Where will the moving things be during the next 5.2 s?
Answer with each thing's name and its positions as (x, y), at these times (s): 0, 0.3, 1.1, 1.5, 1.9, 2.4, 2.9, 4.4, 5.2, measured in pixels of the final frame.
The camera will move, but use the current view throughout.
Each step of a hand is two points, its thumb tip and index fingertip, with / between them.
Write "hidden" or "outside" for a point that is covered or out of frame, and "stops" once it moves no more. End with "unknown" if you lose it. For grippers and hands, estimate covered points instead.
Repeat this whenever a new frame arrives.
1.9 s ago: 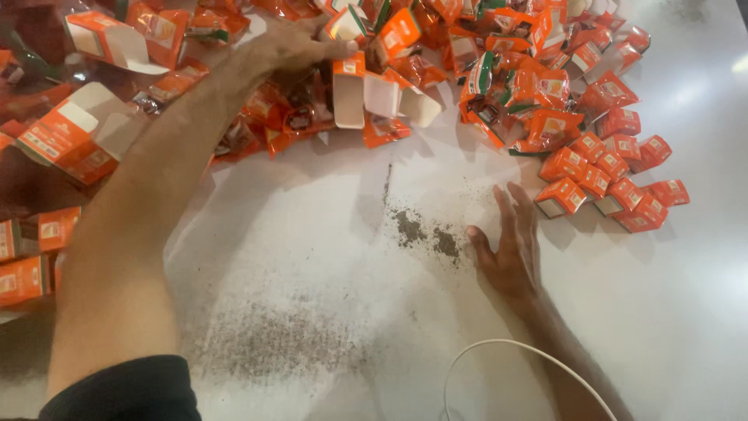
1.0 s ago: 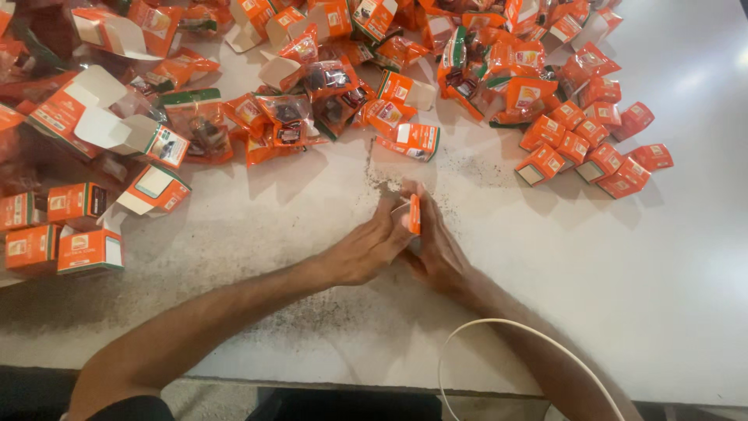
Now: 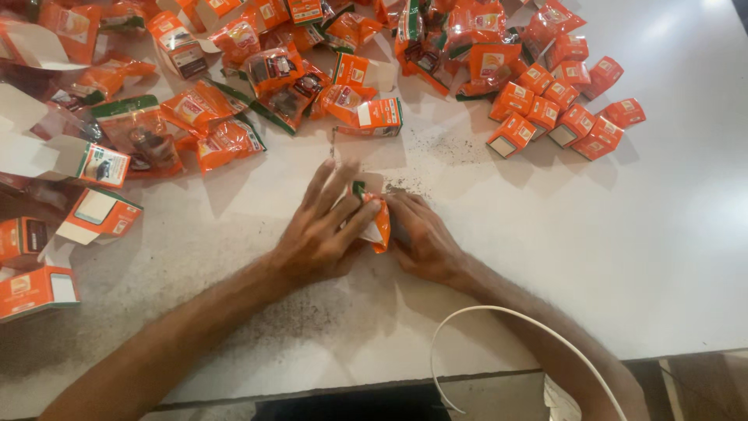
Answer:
small orange carton: (376, 225) (375, 213) (358, 214) (360, 224) (367, 229) (372, 224) (485, 100) stops
small orange carton: (376, 115) (376, 115) (376, 115) (376, 115) (376, 115) (376, 115) (433, 159) (378, 211) (373, 210)
orange and clear plastic pouch: (373, 216) (368, 201) (357, 216) hidden hidden hidden hidden hidden hidden
orange and clear plastic pouch: (339, 102) (339, 102) (339, 102) (339, 102) (339, 102) (339, 102) (339, 102) (378, 210) hidden
left hand: (364, 242)/(375, 206) (385, 229)/(375, 210) (358, 210)/(350, 199) (355, 210)/(359, 207) (359, 244)/(368, 220) (369, 256)/(369, 234) (426, 156)/(422, 135) (376, 202)/(364, 175) (367, 196)/(366, 197)
right hand: (391, 241)/(378, 197) (378, 243)/(381, 192) (371, 243)/(371, 193) (373, 246)/(368, 213) (377, 245)/(392, 217) (371, 246)/(377, 201) (431, 185)/(435, 140) (374, 234)/(394, 191) (374, 231)/(381, 202)

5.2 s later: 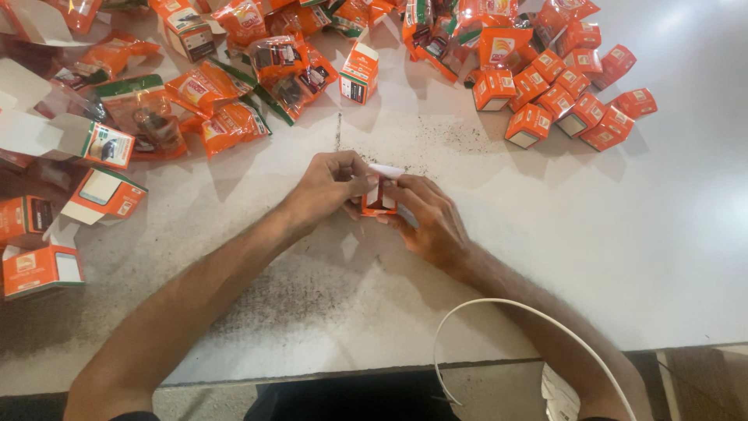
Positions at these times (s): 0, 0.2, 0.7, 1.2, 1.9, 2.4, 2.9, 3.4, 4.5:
small orange carton: (379, 195) (382, 196) (388, 198) (580, 79) stops
small orange carton: (359, 74) (359, 74) (359, 74) (365, 71) (398, 176) (400, 192) (394, 183) (387, 184) (389, 191)
orange and clear plastic pouch: (298, 88) (298, 88) (298, 88) (298, 88) (334, 109) (410, 175) (396, 181) (390, 180) hidden
left hand: (373, 182)/(372, 184) (379, 184)/(382, 173) (385, 214)/(384, 198) (383, 94)/(355, 44) (336, 136)/(329, 110) (386, 204)/(399, 174) (385, 182)/(381, 153) (362, 176)/(390, 175) (385, 222)/(382, 202)
right hand: (379, 218)/(387, 188) (380, 218)/(391, 191) (382, 218)/(411, 179) (420, 173)/(462, 123) (391, 203)/(407, 167) (385, 213)/(399, 185) (387, 216)/(397, 178) (384, 210)/(390, 178) (384, 211)/(408, 172)

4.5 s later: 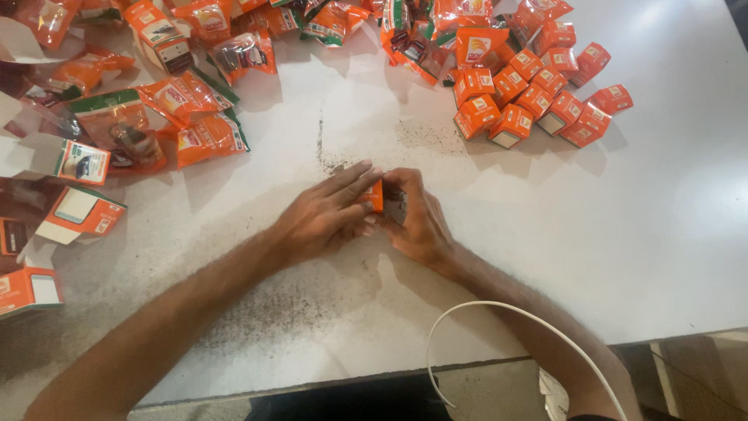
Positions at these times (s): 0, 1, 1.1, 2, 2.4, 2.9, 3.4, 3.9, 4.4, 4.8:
small orange carton: (370, 195) (529, 97) stops
small orange carton: hidden (349, 5) (363, 31) (367, 139) (369, 181) (365, 181) (362, 182) (364, 186) (376, 182) (365, 190)
orange and clear plastic pouch: (210, 138) (210, 138) (210, 138) (371, 188) (372, 181) (364, 182) (362, 182) hidden hidden hidden
left hand: (370, 226)/(365, 206) (345, 11)/outside (363, 45)/outside (367, 201)/(357, 196) (375, 200)/(371, 184) (368, 180)/(363, 168) (338, 165)/(355, 173) (365, 203)/(369, 181) (363, 193)/(368, 182) (355, 225)/(363, 200)
right hand: (369, 215)/(391, 174) (402, 156)/(431, 108) (402, 157)/(431, 107) (372, 207)/(374, 179) (370, 209)/(376, 168) (365, 208)/(372, 169) (372, 203)/(370, 168) (370, 207)/(384, 175) (368, 201)/(388, 167) (367, 207)/(366, 171)

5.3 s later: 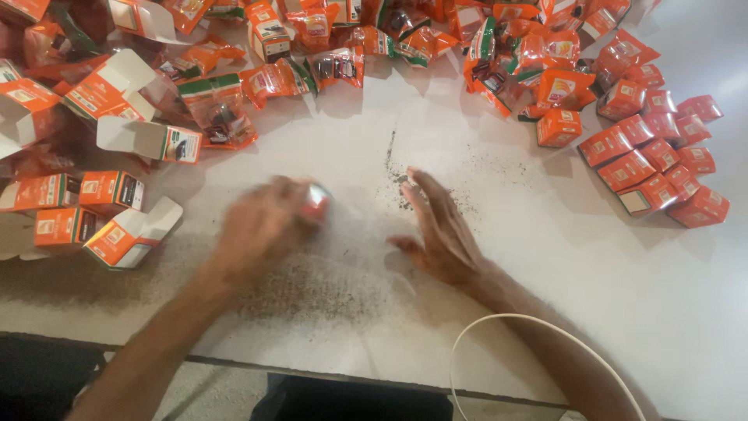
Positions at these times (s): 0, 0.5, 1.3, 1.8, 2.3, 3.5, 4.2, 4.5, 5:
small orange carton: (312, 202) (419, 197) (424, 205) (422, 200) (418, 204) (482, 149) stops
small orange carton: (175, 144) (175, 144) (175, 144) (175, 144) (175, 144) (297, 178) (429, 204) (428, 212) (432, 202)
orange and clear pouch with green edge: (219, 111) (245, 118) (428, 203) (423, 201) hidden hidden hidden hidden hidden
orange and clear plastic pouch: (277, 81) (277, 81) (277, 81) (277, 81) (277, 81) (277, 81) (332, 135) (420, 222) (421, 211)
left hand: (309, 228)/(307, 191) (271, 147)/(260, 124) (425, 221)/(423, 209) (420, 192)/(414, 184) (411, 195)/(412, 184) (288, 202)/(293, 167) (338, 152)/(327, 125) (416, 240)/(419, 228) (413, 201)/(414, 181)
right hand: (392, 236)/(408, 188) (418, 215)/(431, 172) (416, 235)/(427, 198) (415, 223)/(443, 192) (416, 225)/(430, 201) (393, 231)/(413, 185) (418, 231)/(425, 194) (416, 233)/(425, 198) (412, 234)/(428, 195)

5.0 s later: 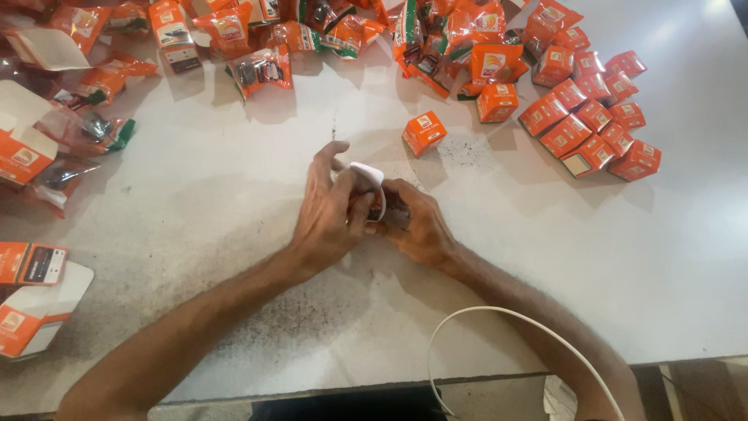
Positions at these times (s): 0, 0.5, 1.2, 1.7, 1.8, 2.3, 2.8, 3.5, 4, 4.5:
small orange carton: (424, 133) (424, 133) (424, 133) (424, 133) (424, 133) (442, 120) (551, 120) stops
small orange carton: (368, 199) (360, 202) (366, 206) (368, 204) (369, 204) (422, 143) (516, 124) stops
small orange carton: (264, 9) (264, 9) (264, 9) (264, 9) (264, 9) (264, 9) outside (379, 185) (375, 195) (375, 190)
orange and clear plastic pouch: (261, 70) (261, 70) (261, 70) (261, 70) (261, 70) (261, 70) (261, 70) (309, 122) (378, 194) (376, 190)
left hand: (363, 195)/(360, 175) (352, 200)/(353, 192) (366, 217)/(365, 204) (361, 215)/(363, 203) (362, 218)/(364, 204) (348, 184)/(343, 152) outside (302, 140)/(304, 115) (359, 205)/(371, 180) (367, 186)/(368, 169)
right hand: (368, 228)/(378, 186) (370, 226)/(367, 193) (369, 224)/(391, 193) (366, 223)/(372, 171) (366, 223)/(372, 170) (409, 157)/(430, 121) (413, 165)/(436, 119) (372, 201)/(386, 163) (378, 212)/(377, 175) (372, 215)/(378, 173)

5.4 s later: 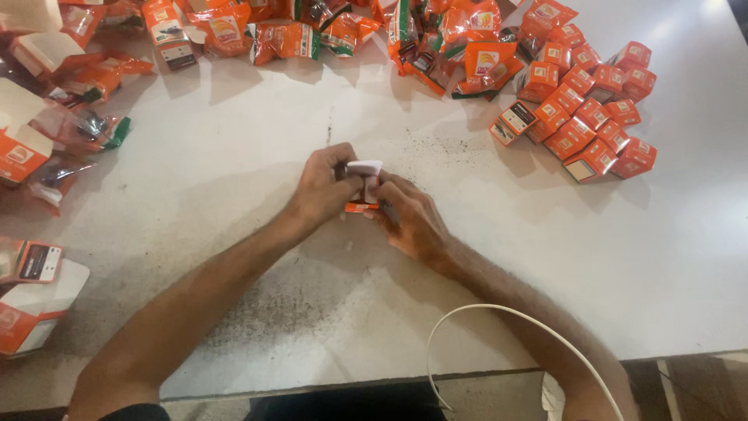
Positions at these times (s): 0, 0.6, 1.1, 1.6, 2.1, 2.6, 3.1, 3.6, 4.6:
small orange carton: (363, 191) (372, 189) (464, 96) (480, 99) stops
small orange carton: (47, 53) (47, 53) (236, 108) (392, 153) (379, 179) (376, 178) (368, 182) (366, 184) (383, 164)
orange and clear plastic pouch: (284, 41) (284, 41) (284, 41) (284, 41) (341, 116) (379, 184) (369, 183) hidden hidden
left hand: (363, 180)/(362, 178) (368, 198)/(364, 190) (123, 66)/(64, 15) (373, 142)/(376, 125) (326, 140)/(333, 123) (371, 208)/(376, 179) (367, 177)/(364, 170) (361, 178)/(359, 173) (352, 200)/(354, 175)
right hand: (367, 210)/(374, 192) (373, 205)/(392, 172) (395, 173)/(421, 128) (383, 185)/(409, 136) (372, 204)/(377, 170) (368, 209)/(373, 177) (369, 206)/(390, 163) (369, 208)/(372, 179) (376, 186)/(385, 144)

